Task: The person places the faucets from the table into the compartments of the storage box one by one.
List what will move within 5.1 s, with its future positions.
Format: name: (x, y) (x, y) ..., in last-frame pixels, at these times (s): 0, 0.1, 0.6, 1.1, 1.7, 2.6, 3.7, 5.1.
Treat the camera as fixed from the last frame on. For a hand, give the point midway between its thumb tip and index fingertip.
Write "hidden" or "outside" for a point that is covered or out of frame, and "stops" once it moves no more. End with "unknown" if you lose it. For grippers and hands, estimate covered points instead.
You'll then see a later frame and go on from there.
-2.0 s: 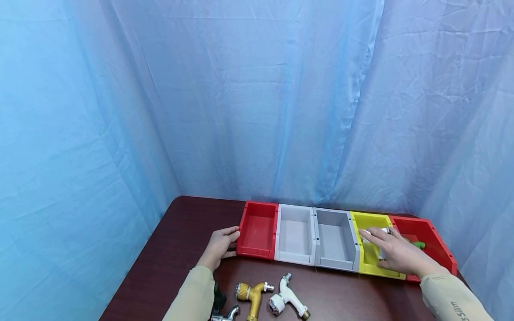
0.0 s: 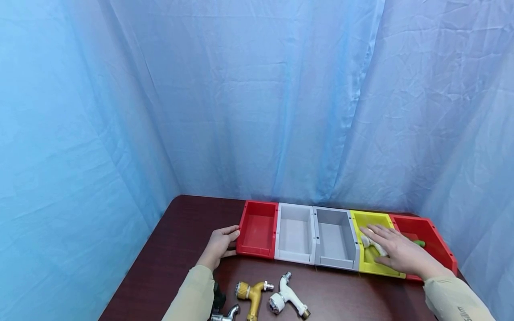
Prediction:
right hand: (368, 245) (367, 245) (360, 245) (344, 249) (331, 257) (314, 273) (298, 292) (289, 305)

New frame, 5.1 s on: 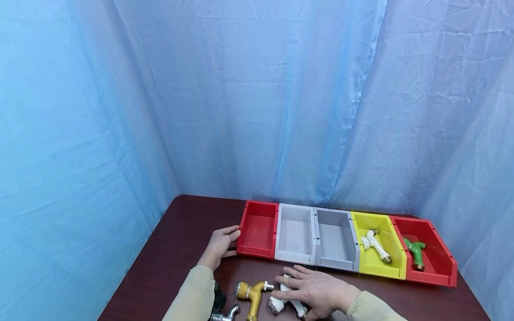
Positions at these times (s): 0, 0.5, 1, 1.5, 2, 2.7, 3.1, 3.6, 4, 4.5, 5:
white faucet with large knob: (288, 296) (288, 296) (288, 296) (288, 295) (291, 291) (294, 285) (296, 281) (297, 277) (300, 273) (303, 268) (307, 264)
right hand: (289, 305) (286, 308) (285, 308) (287, 306) (291, 303) (294, 297) (295, 293) (296, 289) (299, 285) (301, 280) (305, 276)

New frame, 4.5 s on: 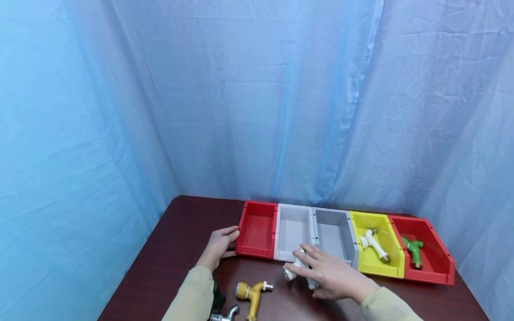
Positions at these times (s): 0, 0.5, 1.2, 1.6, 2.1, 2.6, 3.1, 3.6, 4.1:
white faucet with large knob: (302, 267) (305, 263) (310, 255) (313, 252) (316, 249) (319, 244) (322, 240) (325, 238) (329, 236)
right hand: (301, 280) (304, 275) (308, 267) (311, 264) (314, 260) (316, 256) (318, 252) (321, 248) (323, 246)

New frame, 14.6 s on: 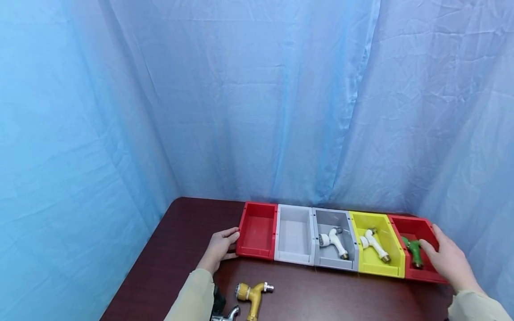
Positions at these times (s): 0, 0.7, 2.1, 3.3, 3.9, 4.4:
left hand: (240, 229) (240, 229) (240, 232) (260, 272) (271, 301) (268, 304)
right hand: (426, 229) (447, 243) (449, 253) stops

